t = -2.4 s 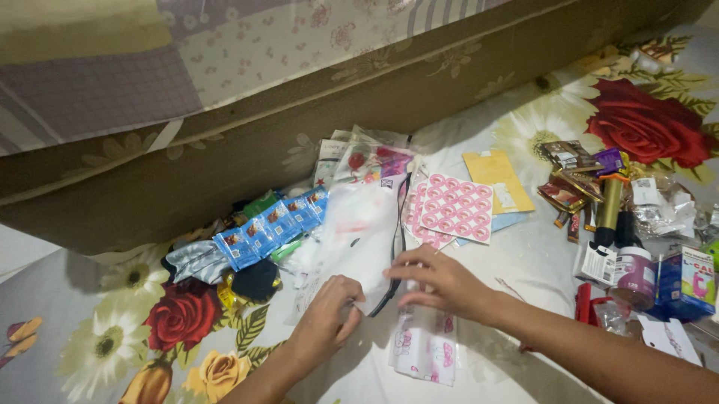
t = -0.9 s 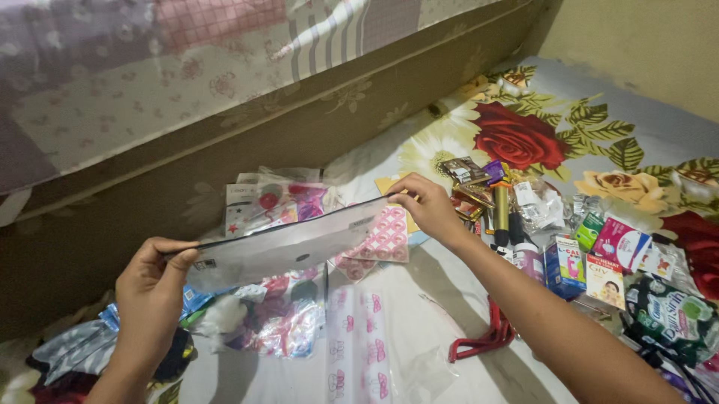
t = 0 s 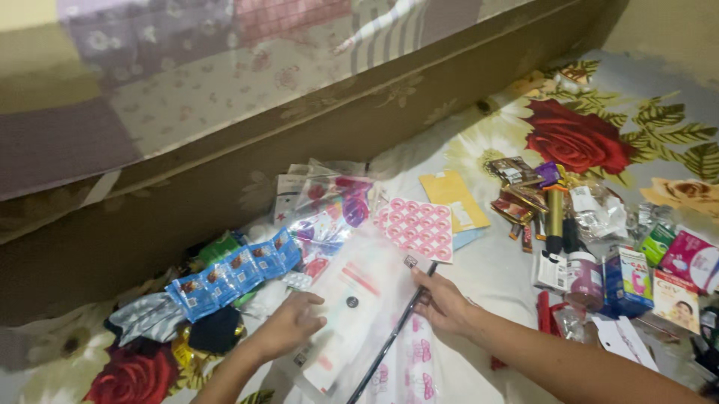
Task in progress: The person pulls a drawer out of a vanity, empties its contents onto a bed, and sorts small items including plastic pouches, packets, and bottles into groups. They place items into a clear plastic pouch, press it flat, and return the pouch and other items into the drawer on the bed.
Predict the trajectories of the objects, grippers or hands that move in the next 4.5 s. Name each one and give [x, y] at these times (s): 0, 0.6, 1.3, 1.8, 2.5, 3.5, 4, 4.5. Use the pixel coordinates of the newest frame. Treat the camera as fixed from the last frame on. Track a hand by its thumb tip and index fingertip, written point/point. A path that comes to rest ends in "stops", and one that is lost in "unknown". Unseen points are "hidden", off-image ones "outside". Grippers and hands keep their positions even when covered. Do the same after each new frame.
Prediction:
frosted pouch with black zipper: [357, 314] [305, 324] [213, 394] stops
translucent bag with pink cartoon print: [410, 361] [410, 361] [397, 351] [361, 279] [364, 325] [393, 320] [429, 299] [481, 234]
translucent bag with pink cartoon print: hidden hidden hidden hidden hidden [343, 330] [332, 339] [389, 318]
left hand: [327, 320]/[324, 303] [269, 303]/[273, 290] [236, 308]/[245, 291] [329, 300]/[361, 308] [348, 336]/[352, 321] [328, 338]/[324, 324] [314, 350]/[306, 333] [365, 343]/[370, 336]
right hand: [414, 272]/[412, 277] [357, 259]/[344, 263] [399, 291]/[403, 288] [395, 329]/[384, 323] [372, 331]/[390, 307] [427, 311]/[430, 311] [486, 278]/[484, 274] [537, 228]/[536, 226]

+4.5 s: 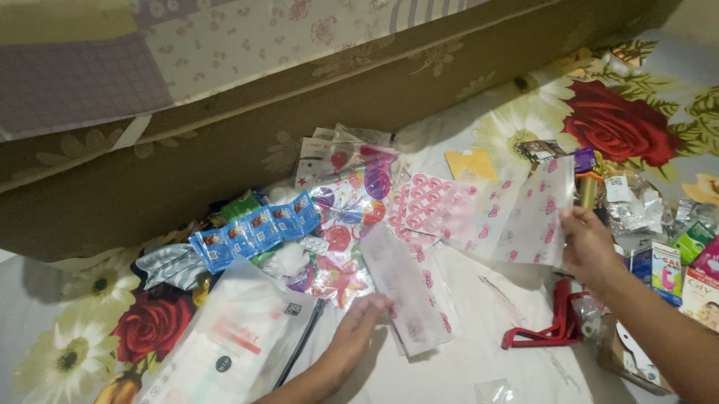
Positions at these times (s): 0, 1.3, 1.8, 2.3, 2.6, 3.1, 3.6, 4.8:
translucent bag with pink cartoon print: [506, 215] [428, 235] [398, 264] [387, 272] [385, 263] [386, 273] [408, 259] [403, 268]
translucent bag with pink cartoon print: [404, 290] [438, 344] stops
left hand: [376, 312]/[382, 306] [402, 217]/[380, 168] [367, 241]/[364, 240] [365, 259]/[363, 249] [378, 238]/[376, 235] [415, 241]/[407, 237] [399, 245]/[390, 243] [392, 248]/[391, 248]
right hand: [564, 215]/[563, 213] [435, 242]/[421, 234] [432, 242]/[424, 233] [436, 247]/[428, 235] [434, 232]/[435, 229] [428, 239]/[422, 239] [462, 211]/[461, 214] [418, 231]/[414, 234]

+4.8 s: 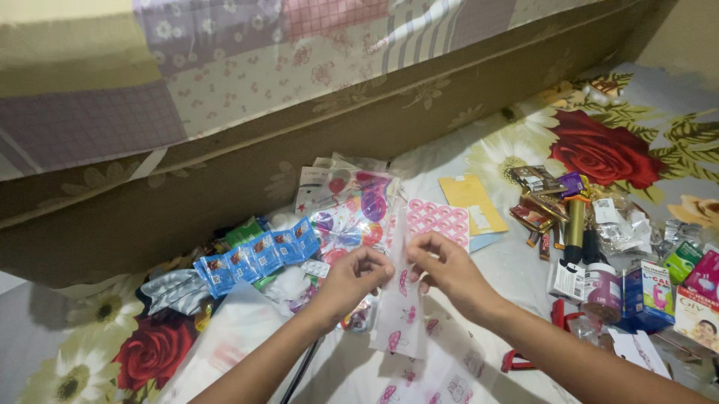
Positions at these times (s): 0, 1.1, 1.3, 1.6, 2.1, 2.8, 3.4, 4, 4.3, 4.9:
translucent bag with pink cartoon print: [400, 290] [396, 279] [396, 281] [396, 237] [401, 283] [382, 272] [380, 286] [387, 301] [383, 286] [277, 170]
left hand: [389, 270]/[389, 270] [392, 270]/[397, 275] [389, 270]/[397, 274] [396, 286]/[393, 277] [379, 273]/[379, 269] [346, 257]/[338, 260] [386, 272]/[385, 275] [395, 269]/[385, 272] [378, 262]/[369, 266] [244, 186]/[263, 172]
right hand: [413, 254]/[410, 256] [401, 256]/[397, 259] [404, 254]/[401, 260] [436, 223]/[432, 228] [414, 251]/[413, 241] [446, 243]/[447, 239] [441, 239]/[437, 232] [399, 256]/[407, 240] [402, 250]/[404, 251] [332, 212]/[330, 202]

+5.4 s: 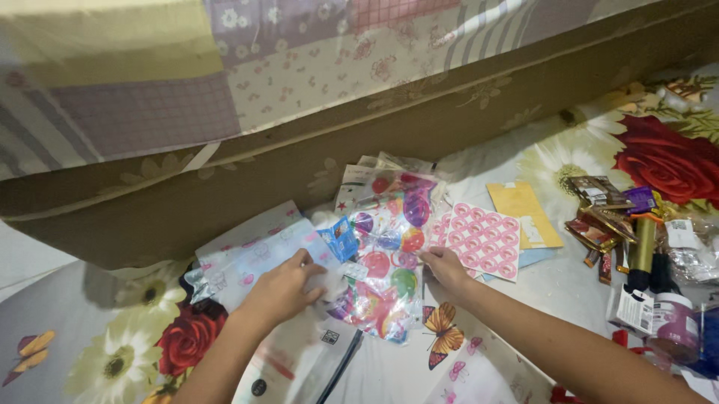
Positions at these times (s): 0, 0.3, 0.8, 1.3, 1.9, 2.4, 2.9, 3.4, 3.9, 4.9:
balloon-print loot bag pack: [384, 256] [388, 255] [450, 255] [489, 256] [500, 250] [492, 239] [444, 267] [422, 315] [413, 314] [388, 327]
white starry Happy Birthday bag pack: [353, 187] [353, 187] [353, 187] [380, 245] [404, 259] [381, 227] [384, 303] [480, 356] [481, 327] [447, 331]
pink round sticker sheets: [481, 240] [481, 240] [481, 240] [481, 240] [481, 240] [481, 240] [481, 240] [481, 240] [497, 241] [466, 252]
left hand: [319, 292]/[322, 272] [338, 285]/[344, 274] [377, 272]/[381, 261] [368, 250]/[345, 224] [371, 248]/[349, 224] [337, 220]/[331, 209] [376, 270]/[383, 259] [392, 305]/[382, 280] [380, 312]/[368, 284] [359, 332]/[348, 307]
right hand: [416, 250]/[420, 252] [410, 241]/[418, 241] [489, 245]/[492, 232] [529, 247]/[528, 235] [539, 250]/[535, 238] [532, 233]/[526, 216] [475, 244]/[485, 225] [452, 287]/[459, 259] [491, 289]/[484, 251] [473, 270]/[490, 234]

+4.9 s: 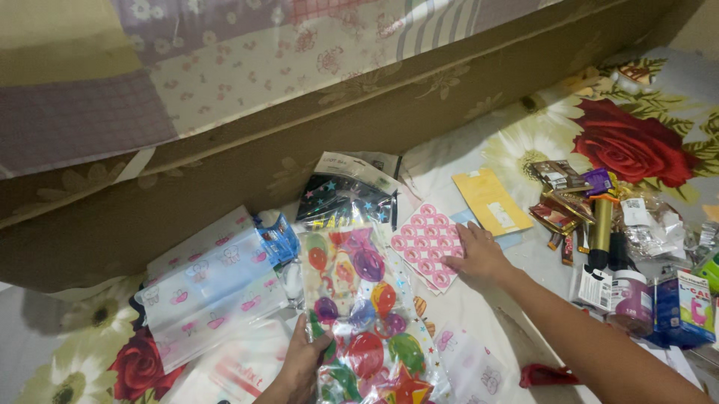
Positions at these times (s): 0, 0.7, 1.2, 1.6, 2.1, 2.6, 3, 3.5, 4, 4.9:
balloon-print loot bag pack: [362, 325] [363, 324] [364, 324] [373, 328] [379, 340] [376, 341] [374, 341] [371, 342] [373, 341] [381, 340]
white starry Happy Birthday bag pack: [418, 325] [421, 332] [425, 334] [434, 347] [443, 358] [433, 344] [430, 341] [431, 343] [434, 347] [446, 347]
pink round sticker sheets: [430, 246] [436, 256] [444, 248] [378, 242] [361, 277] [363, 282] [363, 283] [363, 282] [364, 280] [361, 248]
yellow envelope packet: [492, 202] [492, 202] [492, 202] [492, 202] [492, 202] [490, 202] [490, 203] [494, 193] [467, 239] [372, 290]
light blue envelope packet: [483, 230] [483, 230] [483, 230] [483, 230] [483, 230] [483, 230] [483, 230] [483, 230] [472, 230] [360, 266]
left hand: [333, 333]/[322, 308] [334, 331]/[322, 306] [336, 328]/[324, 303] [342, 327]/[333, 305] [336, 311]/[341, 306] [334, 314]/[337, 307] [333, 316]/[334, 309] [331, 318]/[335, 311] [333, 318]/[338, 312] [320, 305]/[348, 308]
right hand: [445, 260]/[460, 223] [452, 272]/[469, 234] [465, 243]/[474, 229] [411, 251]/[407, 232] [391, 284]/[392, 268] [500, 227]/[535, 226] [500, 231]/[510, 223] [518, 176]/[518, 169] [483, 226]/[506, 214] [405, 271]/[410, 258]

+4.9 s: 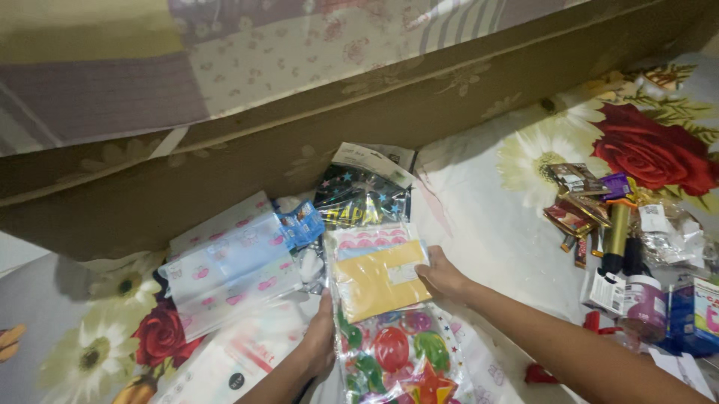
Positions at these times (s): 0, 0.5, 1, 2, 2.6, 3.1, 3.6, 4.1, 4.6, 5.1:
balloon-print loot bag pack: [388, 331] [390, 329] [399, 322] [451, 243] [456, 246] [412, 332] [411, 335] [453, 289] [464, 285] [474, 289]
white starry Happy Birthday bag pack: [452, 342] [454, 341] [461, 342] [502, 285] [512, 285] [428, 279] [423, 287] [451, 238] [464, 243] [459, 243]
pink round sticker sheets: [373, 239] [372, 238] [385, 228] [497, 121] [502, 134] hidden hidden hidden hidden hidden
yellow envelope packet: [382, 281] [376, 277] [392, 268] [476, 185] [477, 192] hidden hidden hidden hidden hidden
light blue envelope packet: [373, 251] [372, 249] [400, 223] [492, 141] [494, 151] hidden hidden hidden hidden hidden
black starry Happy Birthday bag pack: [363, 194] [363, 194] [363, 194] [363, 194] [363, 194] [363, 194] [363, 194] [363, 194] [355, 224] [358, 203]
left hand: [330, 293]/[357, 298] [350, 300]/[354, 295] [359, 292]/[358, 276] [415, 195]/[416, 172] [417, 239]/[418, 256] [373, 261]/[395, 285] [382, 290]/[387, 274] [414, 264]/[405, 249] [370, 307]/[375, 251] [360, 242]/[363, 223]
right hand: [415, 265]/[420, 253] [424, 281]/[427, 251] [435, 262]/[441, 255] [503, 220]/[486, 200] [504, 224]/[493, 210] [475, 304]/[446, 286] [480, 296]/[457, 262] [487, 249]/[480, 238] [490, 244]/[507, 210] [465, 233]/[463, 215]

